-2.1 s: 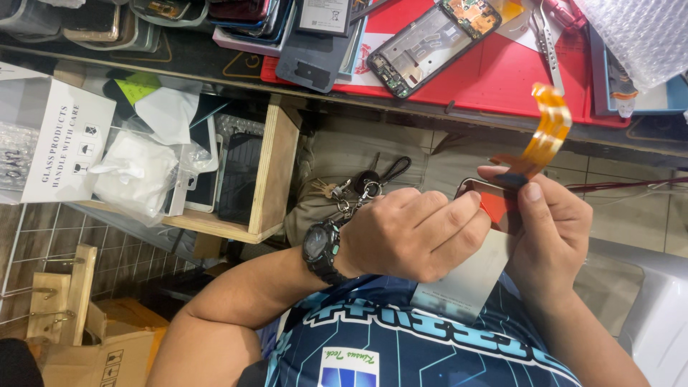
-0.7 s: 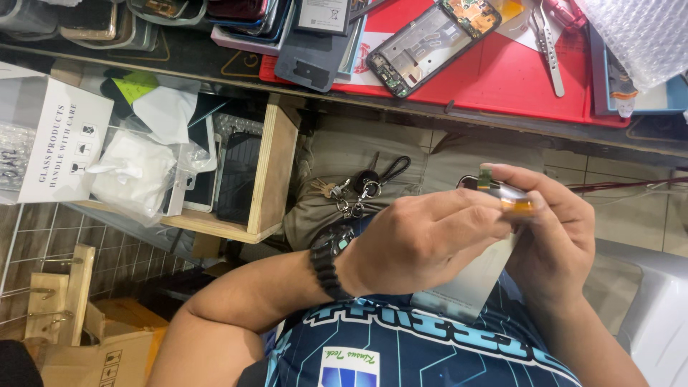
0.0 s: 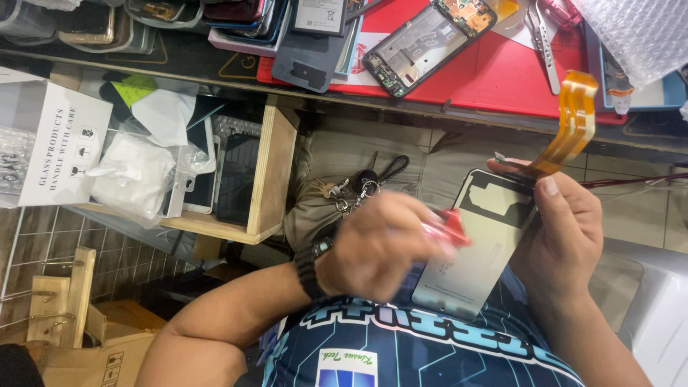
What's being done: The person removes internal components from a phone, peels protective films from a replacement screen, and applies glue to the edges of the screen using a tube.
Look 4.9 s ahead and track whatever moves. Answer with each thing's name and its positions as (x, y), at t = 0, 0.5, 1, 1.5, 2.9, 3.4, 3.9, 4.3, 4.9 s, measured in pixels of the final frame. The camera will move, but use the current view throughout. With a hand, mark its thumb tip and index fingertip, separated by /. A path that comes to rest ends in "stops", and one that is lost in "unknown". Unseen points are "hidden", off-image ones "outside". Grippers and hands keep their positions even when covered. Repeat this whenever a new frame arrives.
red protective film: (453, 229) (404, 141) hidden hidden hidden hidden hidden hidden hidden
left hand: (418, 235)/(444, 242) (408, 157)/(412, 133) (459, 200)/(453, 192) (510, 181)/(524, 163) (505, 180)/(517, 172) (502, 181)/(514, 173) (493, 182)/(516, 165) (499, 179)/(507, 165) (498, 187)/(504, 174)
right hand: (548, 181)/(510, 176) (554, 182)/(519, 173) (536, 180)/(506, 173) (532, 187)/(510, 174) (528, 187)/(507, 178) (529, 186)/(503, 178) (528, 186)/(508, 168) stops

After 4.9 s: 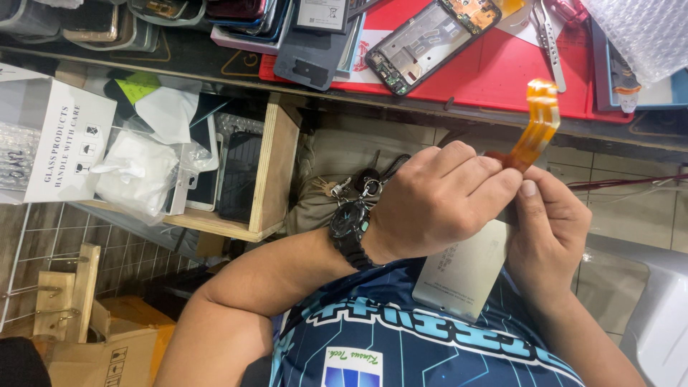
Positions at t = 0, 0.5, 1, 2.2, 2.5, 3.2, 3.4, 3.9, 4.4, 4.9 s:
replacement phone screen with flex cable: (470, 249) (471, 252) (477, 248) (498, 267) (503, 271) (496, 276) (495, 277) (488, 265) stops
left hand: (501, 185)/(508, 172) (506, 193)/(516, 177) (414, 163)/(410, 157) (497, 212)/(513, 207) (481, 243)/(505, 236) (483, 248)/(492, 251) (482, 250)/(491, 251) (477, 233)/(480, 231) (490, 232)/(493, 214) (471, 370)/(477, 234)
right hand: (527, 185)/(506, 173) (533, 186)/(515, 161) (519, 217)/(526, 163) (559, 232)/(507, 182) (563, 261)/(509, 195) (555, 259)/(503, 204) (552, 252)/(501, 199) (543, 236)/(496, 189) (560, 239)/(499, 189) (521, 221)/(501, 202)

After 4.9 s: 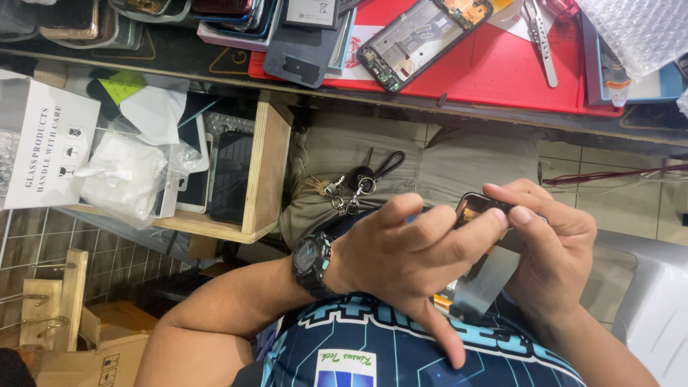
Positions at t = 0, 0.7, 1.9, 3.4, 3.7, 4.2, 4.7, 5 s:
left hand: (469, 369)/(473, 233) (515, 210)/(506, 200) (499, 226)/(486, 204) (461, 248)/(503, 178) (449, 321)/(515, 257) (453, 266)/(472, 273) (466, 245)/(506, 241) (481, 228)/(514, 221)
right hand: (515, 218)/(495, 199) (517, 229)/(507, 213) (485, 252)/(488, 205) (561, 202)/(499, 184) (566, 201)/(497, 181) (560, 202)/(491, 182) (552, 207)/(490, 185) (555, 211)/(496, 186)

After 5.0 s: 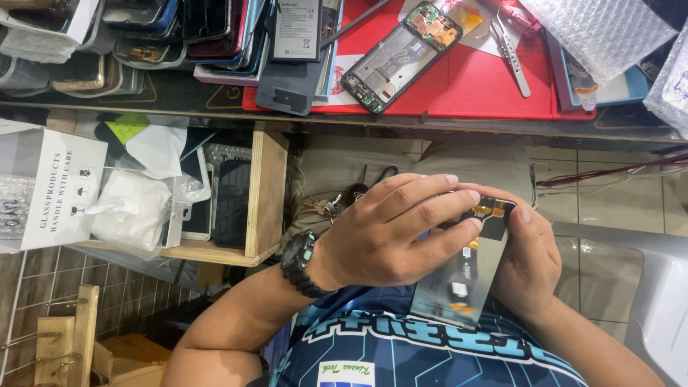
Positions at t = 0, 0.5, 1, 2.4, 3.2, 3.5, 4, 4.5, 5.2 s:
left hand: (450, 232)/(477, 222) (461, 229)/(472, 214) (452, 224)/(467, 210) (452, 232)/(465, 222) (440, 248)/(456, 236) (436, 253)/(455, 239) (440, 245)/(455, 236) (437, 243)/(451, 232) (451, 279)/(449, 227)
right hand: (525, 210)/(471, 191) (522, 212)/(474, 193) (509, 215)/(472, 190) (475, 239)/(464, 204) (461, 249)/(454, 217) (461, 249)/(453, 219) (464, 249)/(452, 214) (463, 244)/(452, 207) (484, 250)/(459, 207)

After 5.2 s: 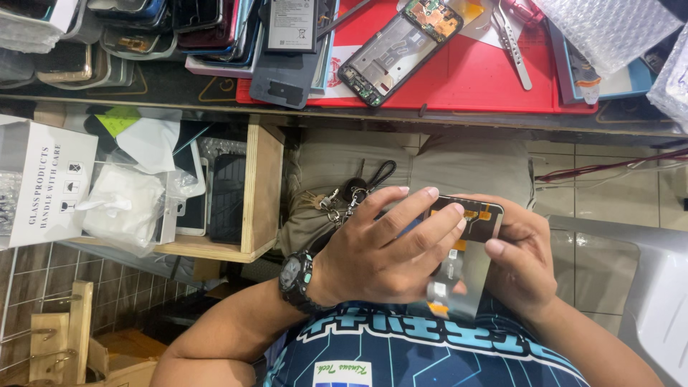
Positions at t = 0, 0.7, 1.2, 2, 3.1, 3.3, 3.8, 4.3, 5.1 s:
replacement phone screen with flex cable: (458, 260) (460, 261) (459, 264) (456, 265) (454, 262) (453, 262) (456, 267) (467, 241) (443, 201)
left hand: (457, 277)/(457, 225) (442, 344)/(450, 255) (483, 219)/(474, 205) (467, 224)/(461, 210) (413, 239)/(456, 207) (423, 245)/(455, 202) (460, 224)/(457, 216) (478, 256)/(477, 232) (463, 258)/(469, 236)
right hand: (490, 248)/(465, 203) (471, 215)/(460, 206) (483, 223)/(471, 213) (462, 254)/(460, 218) (445, 242)/(451, 216) (444, 242)/(457, 218) (449, 267)/(447, 247) (470, 256)/(487, 224) (445, 224)/(453, 210)

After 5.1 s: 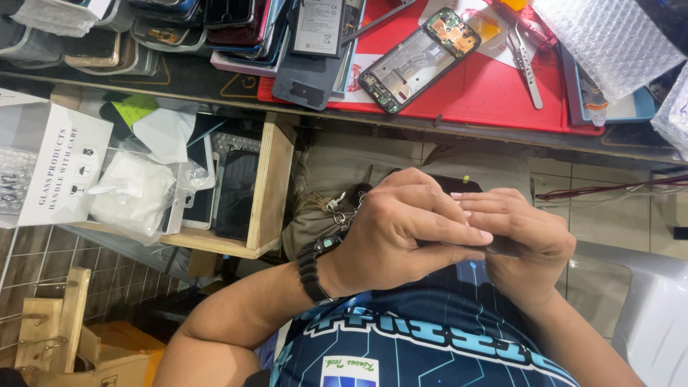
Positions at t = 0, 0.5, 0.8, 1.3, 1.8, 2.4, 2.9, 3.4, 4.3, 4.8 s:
replacement phone screen with flex cable: (462, 204) (457, 209) (450, 194) (452, 200) (475, 193) (515, 125) (522, 80) (495, 83) stops
glue tube with white nozzle: hidden hidden hidden hidden hidden hidden hidden hidden (546, 225) (591, 228)
small glue tube cap: hidden hidden hidden hidden hidden hidden hidden hidden (501, 199) (554, 110)
left hand: (477, 261)/(485, 240) (468, 205)/(465, 197) (450, 161)/(456, 141) (452, 190)/(455, 166) (430, 209)/(436, 190) (486, 181)/(492, 69) (506, 133)/(507, 25) (527, 184)/(548, 121) (512, 191)/(489, 200) (558, 108)/(547, 109)
right hand: (458, 229)/(466, 215) (457, 215)/(459, 203) (453, 206)/(450, 185) (465, 195)/(451, 181) (492, 190)/(479, 175) (640, 208)/(606, 176) unknown

